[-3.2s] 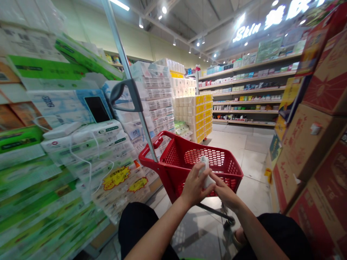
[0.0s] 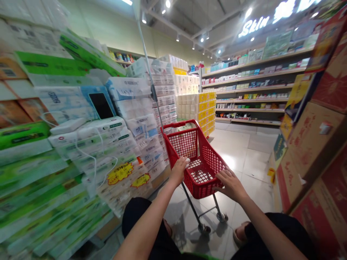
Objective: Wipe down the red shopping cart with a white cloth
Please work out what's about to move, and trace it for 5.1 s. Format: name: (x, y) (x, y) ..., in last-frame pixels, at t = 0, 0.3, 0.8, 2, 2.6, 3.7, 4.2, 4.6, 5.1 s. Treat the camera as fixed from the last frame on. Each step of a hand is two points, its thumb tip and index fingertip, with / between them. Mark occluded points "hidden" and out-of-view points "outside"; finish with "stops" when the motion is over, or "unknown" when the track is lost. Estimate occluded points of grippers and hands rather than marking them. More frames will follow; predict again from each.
white cloth: (186, 162) (191, 175) (177, 160) (184, 188) (194, 198) (212, 188) (198, 199) (214, 170) (209, 173)
left hand: (184, 168)/(191, 161) (187, 183)/(198, 176) (176, 166)/(181, 161) (202, 198)/(203, 177) (185, 172)/(186, 165) (188, 179)/(187, 183) (195, 177)/(193, 167) (204, 186)/(198, 172) (183, 173)/(185, 174)
right hand: (215, 185)/(215, 178) (210, 186)/(215, 182) (207, 194)/(206, 182) (205, 190)/(200, 180) (188, 191)/(190, 177) (209, 179)/(207, 184) (196, 191)/(192, 189) (216, 166)/(210, 164) (212, 168)/(207, 164)

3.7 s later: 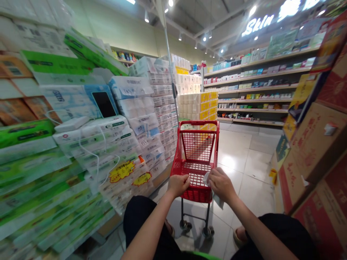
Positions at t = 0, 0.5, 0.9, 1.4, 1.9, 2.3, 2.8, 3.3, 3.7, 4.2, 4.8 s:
red shopping cart: (196, 160) (197, 161) (201, 163) (200, 163) (205, 160) (205, 160) (207, 159) (204, 158) (202, 156) (201, 157) (198, 155)
white cloth: (213, 188) (199, 199) (215, 170) (210, 173) (211, 163) (221, 159) (197, 171) (209, 166) (205, 169) (212, 178) (201, 175)
left hand: (189, 179)/(187, 183) (196, 176)/(194, 167) (204, 186)/(199, 172) (184, 173)/(186, 174) (184, 168)/(183, 175) (184, 168)/(183, 174) (186, 167)/(184, 174) (193, 171)/(191, 172) (200, 183)/(195, 167) (196, 185)/(197, 168) (200, 180)/(198, 167)
right hand: (210, 179)/(208, 183) (196, 191)/(193, 189) (217, 166)/(211, 164) (213, 168)/(208, 164) (213, 166)/(208, 161) (226, 161)/(219, 153) (199, 178)/(194, 170) (214, 168)/(207, 161) (208, 173)/(202, 167) (213, 179)/(209, 176) (202, 181)/(197, 172)

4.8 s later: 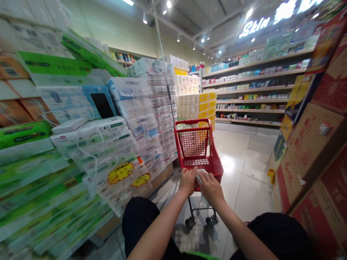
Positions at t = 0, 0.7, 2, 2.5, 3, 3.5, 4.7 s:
white cloth: (200, 176) (207, 178) (212, 178) (194, 173) (193, 182) (191, 183) (189, 180)
left hand: (199, 181)/(198, 168) (203, 183)/(202, 179) (196, 185)/(196, 180) (206, 180)/(207, 172) (212, 181)/(214, 172) (193, 186)/(196, 174) (188, 181)/(192, 177)
right hand: (201, 182)/(197, 172) (210, 184)/(205, 173) (210, 183)/(208, 171) (212, 180)/(208, 167) (212, 184)/(208, 172) (211, 188)/(203, 176) (216, 183)/(209, 168)

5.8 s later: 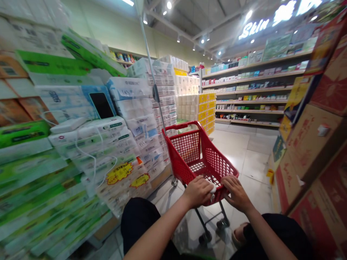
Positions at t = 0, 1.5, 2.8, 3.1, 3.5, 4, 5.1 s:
white cloth: (211, 190) (197, 172) (190, 173) (167, 153) (160, 154) (196, 179) (202, 178)
left hand: (212, 195)/(213, 190) (203, 184)/(207, 175) (206, 189)/(212, 182) (171, 164)/(179, 157) (169, 162)/(175, 155) (208, 197)/(213, 183) (206, 192)/(210, 179)
right hand: (226, 192)/(221, 186) (209, 186)/(210, 185) (211, 188)/(213, 190) (210, 189)/(214, 192) (210, 190)/(214, 194) (211, 190)/(213, 192) (208, 188)/(209, 190)

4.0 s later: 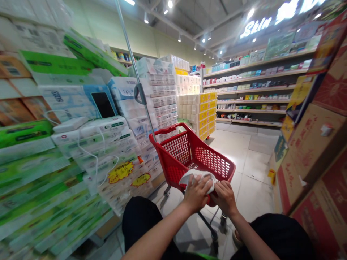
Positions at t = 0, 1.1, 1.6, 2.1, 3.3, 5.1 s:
red shopping cart: (193, 162) (193, 161) (193, 162) (195, 163) (201, 158) (201, 157)
white cloth: (196, 178) (202, 177) (182, 160) (185, 161) (189, 168) (201, 174)
left hand: (209, 196)/(214, 183) (206, 192)/(211, 178) (181, 169)/(187, 162) (186, 171)/(191, 163) (186, 178)/(194, 170) (196, 174)/(196, 165)
right hand: (211, 189)/(213, 191) (209, 187)/(209, 189) (215, 191)/(215, 176) (215, 190)/(222, 185) (213, 185)/(212, 172) (199, 187)/(198, 172)

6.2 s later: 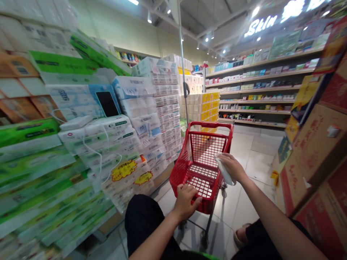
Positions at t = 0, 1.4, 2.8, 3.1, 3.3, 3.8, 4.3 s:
red shopping cart: (202, 166) (210, 162) (214, 160) (213, 159) (211, 158) stops
white cloth: (224, 170) (220, 171) (232, 159) (212, 173) (202, 178) (218, 166) (202, 183)
left hand: (201, 197)/(197, 199) (186, 172)/(183, 180) (194, 167)/(192, 172) (194, 167)/(193, 174) (191, 168)/(192, 175) (197, 184)/(195, 179) (198, 185)/(195, 173)
right hand: (222, 162)/(216, 158) (221, 163)/(219, 161) (233, 158)/(230, 151) (210, 173)/(207, 165) (201, 180)/(197, 171) (221, 166)/(216, 158) (200, 185)/(193, 176)

